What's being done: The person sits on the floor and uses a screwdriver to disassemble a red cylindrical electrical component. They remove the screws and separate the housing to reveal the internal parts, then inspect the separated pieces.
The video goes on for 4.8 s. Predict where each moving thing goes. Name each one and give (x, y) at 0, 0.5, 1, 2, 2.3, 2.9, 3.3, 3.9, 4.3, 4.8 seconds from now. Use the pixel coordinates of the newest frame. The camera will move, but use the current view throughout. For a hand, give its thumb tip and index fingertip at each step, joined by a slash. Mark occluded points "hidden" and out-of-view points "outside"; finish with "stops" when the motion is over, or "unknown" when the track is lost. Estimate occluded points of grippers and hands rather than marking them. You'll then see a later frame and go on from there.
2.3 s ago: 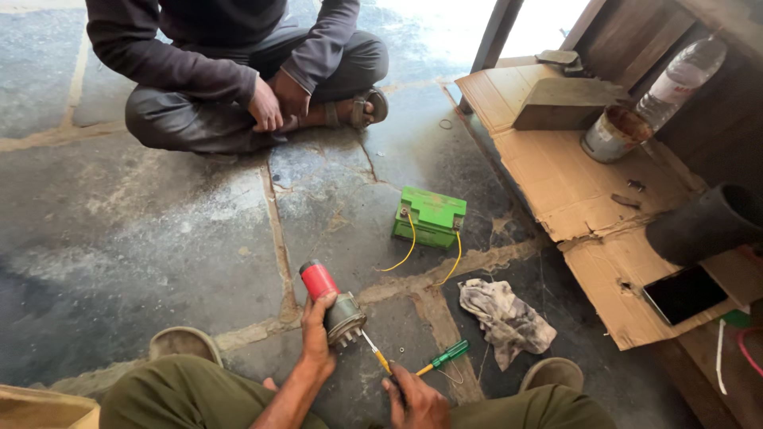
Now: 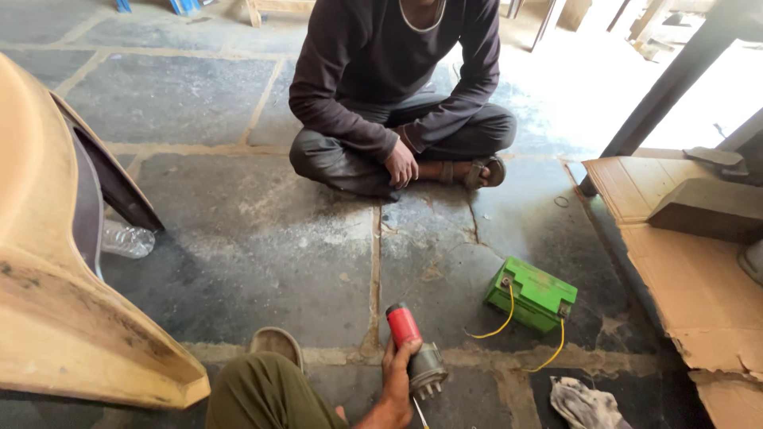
red cylindrical component with metal end: (414, 348) (409, 344) (407, 348) (394, 346) (392, 345) (401, 341) (401, 341) (406, 348) (405, 347) (414, 350)
black-handled screwdriver with yellow shaft: hidden outside outside outside (430, 422) (429, 415) (424, 417) outside outside outside
left hand: (413, 340)/(415, 331) (413, 339)/(410, 331) (409, 339)/(410, 335) (394, 331)/(401, 333) (387, 329)/(395, 333) (402, 331)/(410, 334) (401, 335)/(407, 335) (416, 342)/(407, 336) (416, 343)/(406, 337) (425, 351)/(411, 333)

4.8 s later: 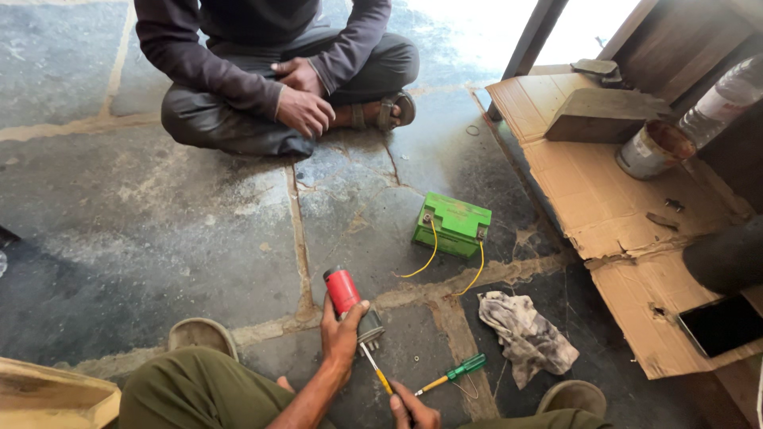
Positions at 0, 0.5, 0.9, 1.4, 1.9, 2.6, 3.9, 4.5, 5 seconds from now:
red cylindrical component with metal end: (352, 306) (349, 306) (350, 306) (341, 300) (345, 302) (351, 299) (359, 299) (332, 305) (334, 303)
black-handled screwdriver with yellow shaft: (385, 383) (384, 384) (382, 385) (385, 368) (393, 357) (402, 365) (408, 365) (384, 357) (366, 364)
left hand: (363, 305)/(347, 291) (358, 304)/(344, 291) (361, 305)/(346, 289) (341, 292)/(355, 295) (340, 290)/(357, 294) (355, 297)/(347, 282) (365, 300)/(356, 285) (318, 289)/(336, 291) (316, 288)/(337, 288)
right hand: (394, 397)/(393, 382) (388, 412)/(394, 381) (393, 397)/(385, 383) (390, 389)/(389, 368) (397, 374)/(399, 349) (412, 377)/(399, 358) (411, 383)/(417, 368) (386, 382)/(390, 351) (373, 390)/(371, 358)

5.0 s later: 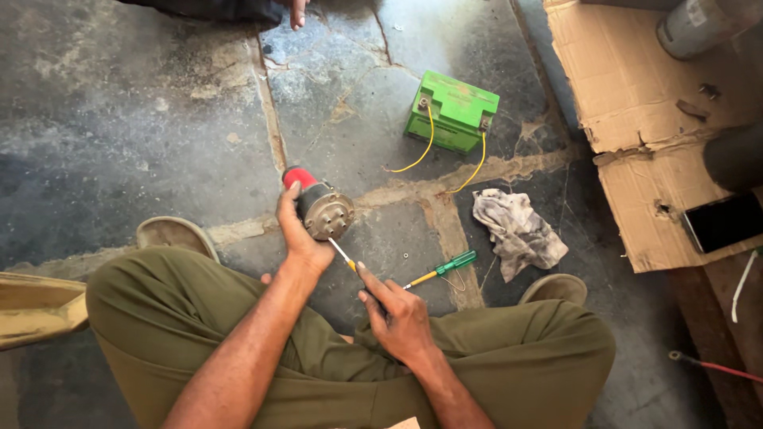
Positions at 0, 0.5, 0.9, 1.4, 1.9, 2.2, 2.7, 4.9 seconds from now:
red cylindrical component with metal end: (316, 203) (323, 199) (326, 199) (326, 200) (324, 195) (313, 194) (313, 200) (345, 194)
black-handled screwdriver with yellow shaft: (355, 269) (363, 278) (359, 273) (364, 283) (363, 279) (356, 274) (383, 251) (406, 254)
left hand: (293, 186)/(318, 186) (313, 187)/(334, 188) (319, 189)/(325, 185) (319, 189)/(333, 190) (318, 187)/(329, 187) (300, 183)/(314, 180) (290, 182)/(312, 183) (336, 184)/(344, 179)
right hand: (364, 295)/(361, 264) (376, 289)/(365, 272) (368, 301)/(363, 270) (373, 299)/(367, 285) (371, 284)/(364, 291) (356, 292)/(360, 267) (387, 276)/(389, 249) (392, 262)/(397, 242)

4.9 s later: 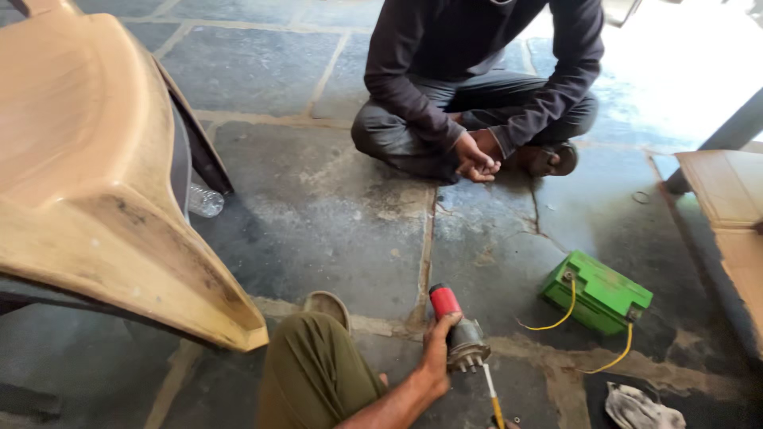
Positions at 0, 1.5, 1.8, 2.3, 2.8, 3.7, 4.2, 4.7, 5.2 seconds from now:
red cylindrical component with metal end: (457, 325) (446, 322) (445, 321) (443, 321) (436, 322) (444, 322) (454, 327) (448, 323) (445, 326)
black-handled screwdriver with yellow shaft: (497, 409) (468, 397) (468, 401) (462, 410) (486, 395) (485, 398) (484, 415) (488, 409) (484, 406)
left hand: (453, 314)/(458, 312) (460, 321)/(444, 310) (460, 322)/(442, 311) (458, 324)/(434, 304) (438, 310)/(443, 314) (457, 319)/(444, 307) (465, 329)/(454, 311) (460, 325)/(451, 308) (449, 316)/(460, 321)
right hand: (480, 412)/(490, 392) outside/(478, 398) (465, 424)/(476, 397) (458, 427)/(469, 412) (479, 412)/(493, 389) (482, 428)/(492, 398) (487, 427)/(486, 414) (482, 424)/(496, 410) (475, 418)/(483, 415)

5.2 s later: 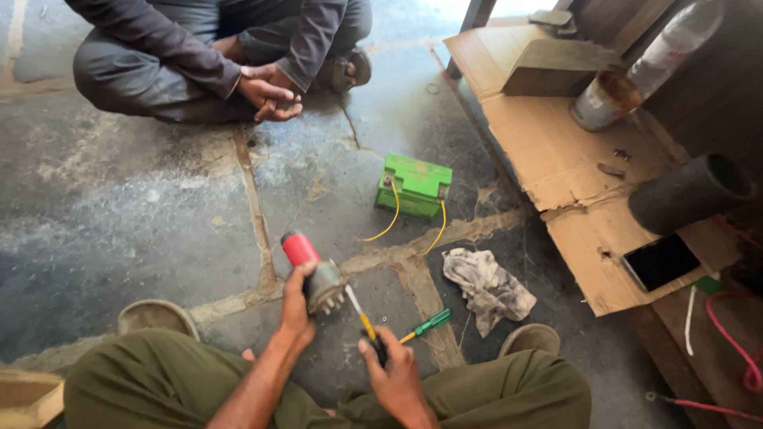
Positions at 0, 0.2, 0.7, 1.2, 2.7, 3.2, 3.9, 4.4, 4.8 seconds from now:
red cylindrical component with metal end: (312, 272) (309, 269) (308, 275) (303, 271) (314, 271) (307, 274) (289, 276) stops
black-handled screwdriver with yellow shaft: (370, 328) (381, 318) (362, 319) (355, 322) (370, 334) (367, 331) (368, 306) stops
left hand: (312, 261)/(327, 260) (299, 261)/(317, 261) (292, 257)/(313, 263) (296, 258)/(314, 264) (314, 263)/(317, 268) (311, 264)/(313, 269) (291, 262)/(289, 264) stops
right hand: (364, 343)/(371, 335) (371, 336)/(383, 322) (363, 342)/(371, 315) (359, 344)/(363, 316) (372, 344)/(361, 331) (380, 339)/(364, 337) (404, 317)/(396, 328) (397, 320)/(399, 309) (406, 315)/(404, 303)

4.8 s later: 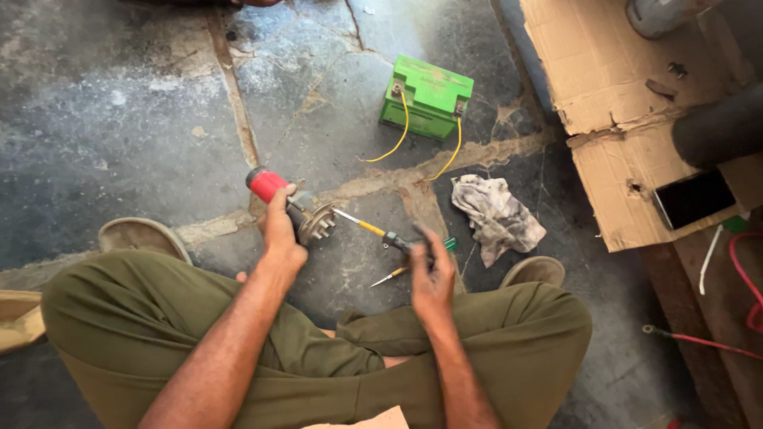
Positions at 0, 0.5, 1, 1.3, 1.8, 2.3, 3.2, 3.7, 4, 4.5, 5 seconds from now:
red cylindrical component with metal end: (290, 204) (287, 206) (290, 206) (291, 206) (289, 206) (280, 204) (264, 200) (282, 195) (281, 196) (296, 193) (283, 196)
black-handled screwdriver with yellow shaft: (377, 231) (370, 230) (376, 235) (376, 233) (373, 237) (363, 239) (325, 272) (337, 273) (338, 270) (337, 267) (346, 260)
left hand: (289, 188)/(290, 192) (286, 187)/(294, 190) (289, 187)/(293, 191) (288, 187)/(292, 192) (288, 189)/(298, 190) (276, 185)/(285, 188) (244, 187)/(265, 185) (269, 181)/(288, 184) (274, 182)/(284, 183) (292, 185)/(296, 186) (275, 177)/(283, 185)
right hand: (419, 248)/(416, 235) (404, 253)/(401, 244) (410, 250)/(413, 235) (407, 253)/(411, 241) (411, 254)/(406, 244) (379, 268)/(387, 245) (342, 294)/(342, 279) (355, 289)/(344, 287) (354, 294)/(356, 265) (358, 302)/(342, 271) (357, 277)/(363, 255)

